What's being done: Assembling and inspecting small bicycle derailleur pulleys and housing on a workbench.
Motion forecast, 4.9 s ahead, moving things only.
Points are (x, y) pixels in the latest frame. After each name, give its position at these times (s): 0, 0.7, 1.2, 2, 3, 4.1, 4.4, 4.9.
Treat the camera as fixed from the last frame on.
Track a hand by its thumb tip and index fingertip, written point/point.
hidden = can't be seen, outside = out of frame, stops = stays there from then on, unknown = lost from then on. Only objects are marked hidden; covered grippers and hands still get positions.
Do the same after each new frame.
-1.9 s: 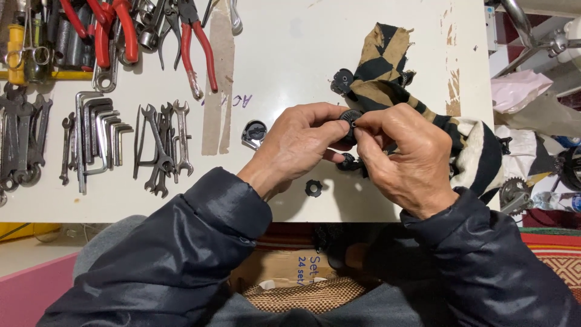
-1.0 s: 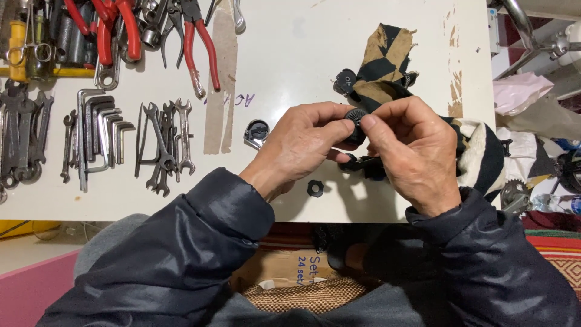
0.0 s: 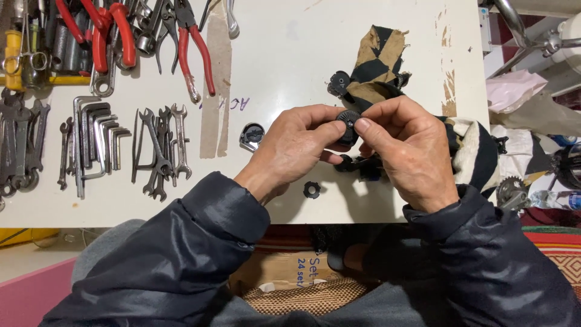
left hand: (339, 127)/(353, 121) (345, 132)/(356, 119) (345, 131)/(356, 122) (343, 130)/(357, 124) (345, 130)/(358, 125) (350, 134)/(351, 133) (350, 136)/(349, 134) (348, 136)/(355, 134)
right hand: (362, 128)/(365, 122) (362, 129)/(363, 125) (365, 131)/(367, 130) (368, 126)/(368, 117) (365, 130)/(364, 120) (359, 136)/(359, 126) (359, 137)/(359, 127) (357, 138)/(359, 132)

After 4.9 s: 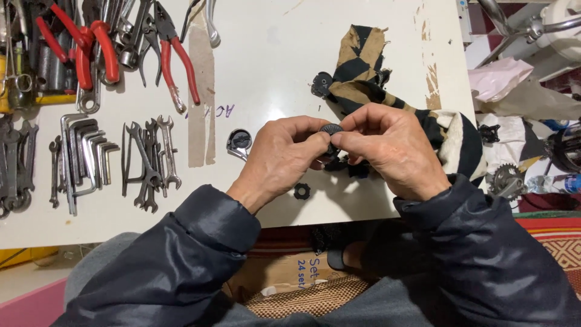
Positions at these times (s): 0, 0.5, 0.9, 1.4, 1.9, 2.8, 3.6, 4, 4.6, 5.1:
black ribbed pulley wheel on bracket: (331, 134) (332, 133) (328, 127) stops
left hand: (328, 141)/(336, 137) (322, 135)/(337, 130) (319, 132)/(328, 122) (321, 132)/(329, 121) (319, 130)/(326, 122) (319, 123)/(321, 121) (321, 122)/(321, 124) (320, 121)/(320, 125) stops
right hand: (338, 141)/(339, 135) (340, 138)/(343, 121) (338, 137)/(336, 131) (337, 137)/(336, 134) (337, 136)/(332, 128) (332, 128)/(326, 128) (329, 130)/(326, 135) (327, 131)/(324, 136) (327, 133)/(322, 134) (323, 134)/(323, 135)

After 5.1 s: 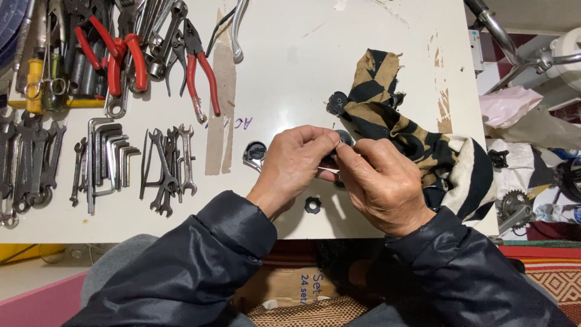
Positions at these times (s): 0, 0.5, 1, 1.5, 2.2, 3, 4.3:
black ribbed pulley wheel on bracket: (344, 139) (343, 142) (344, 143) (344, 143) (342, 146) (346, 148) (346, 151)
left hand: (338, 137)/(337, 141) (339, 138)/(336, 141) (340, 140)/(338, 142) (342, 143)/(338, 142) (340, 144)/(341, 142) (341, 151)/(347, 144) (343, 163)/(346, 145)
right hand: (338, 148)/(337, 149) (342, 147)/(348, 136) (349, 153)/(354, 143) (350, 149)/(356, 140) (350, 150)/(354, 143) (349, 153)/(358, 141) (350, 150)/(360, 139)

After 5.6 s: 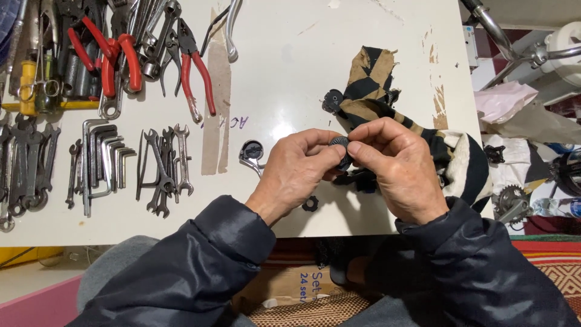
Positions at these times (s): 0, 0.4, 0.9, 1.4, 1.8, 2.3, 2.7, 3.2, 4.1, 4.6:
black ribbed pulley wheel on bracket: (341, 148) (340, 147) (338, 145) (335, 147) (332, 143) (330, 146) (329, 146) (329, 145) (324, 150) (323, 151)
left hand: (341, 152)/(339, 144) (339, 154)/(338, 144) (339, 149)/(337, 144) (334, 146)/(332, 144) (327, 135)/(329, 133) (309, 135)/(323, 133) (279, 129)/(286, 126) (241, 159)/(242, 135) (244, 169)/(252, 142) (247, 158)/(249, 148)
right hand: (346, 145)/(352, 134) (346, 146)/(349, 136) (346, 144)/(349, 137) (344, 148)/(346, 133) (330, 159)/(330, 136) (342, 160)/(336, 138) (342, 159)/(335, 139) (343, 159)/(338, 139) (338, 162)/(333, 146) (337, 164)/(332, 147)

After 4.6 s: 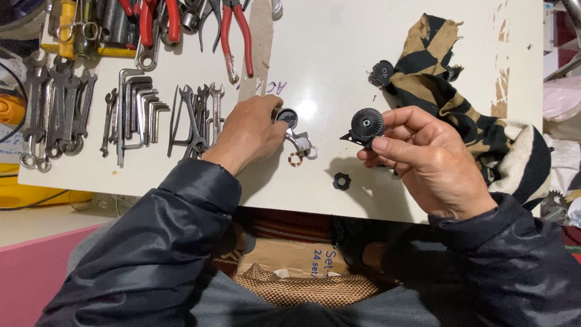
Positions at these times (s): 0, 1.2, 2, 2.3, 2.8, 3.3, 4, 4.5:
black ribbed pulley wheel on bracket: (366, 125) (353, 137) (350, 143) (350, 143) (349, 143) (353, 141) (365, 136) (365, 138)
silver round housing with lever arm: (287, 122) (294, 129) (326, 136) (332, 138) (340, 142) (343, 137) (351, 127) (360, 126)
left hand: (277, 125)/(279, 115) (279, 122)/(287, 113) (315, 132)/(318, 120) (322, 135)/(324, 122) (332, 137)/(335, 126) (334, 131)/(345, 120) (340, 128)/(346, 109) (345, 134)/(351, 112)
right hand: (381, 142)/(377, 123) (368, 152)/(364, 134) (364, 156)/(359, 142) (364, 157)/(359, 143) (365, 156)/(358, 143) (369, 155)/(362, 140) (386, 144)/(381, 134) (391, 142)/(378, 132)

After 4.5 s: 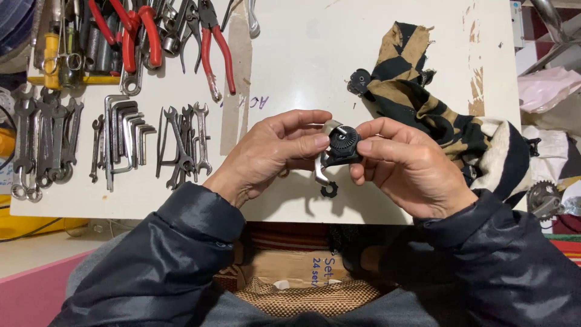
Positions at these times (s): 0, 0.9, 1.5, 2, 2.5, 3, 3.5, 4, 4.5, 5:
left hand: (322, 142)/(329, 119) (327, 150)/(330, 112) (326, 154)/(327, 112) (326, 147)/(326, 111) (328, 144)/(326, 110) (326, 140)/(324, 108) (325, 147)/(326, 105) (324, 148)/(329, 106) (328, 152)/(332, 109) (330, 152)/(334, 109)
right hand: (368, 146)/(355, 137) (367, 144)/(352, 130) (364, 146)/(347, 126) (364, 146)/(347, 127) (363, 144)/(354, 133) (362, 144)/(354, 134) (366, 145)/(358, 133) (366, 145)/(358, 134) (366, 145)/(356, 133) (368, 143)/(353, 131)

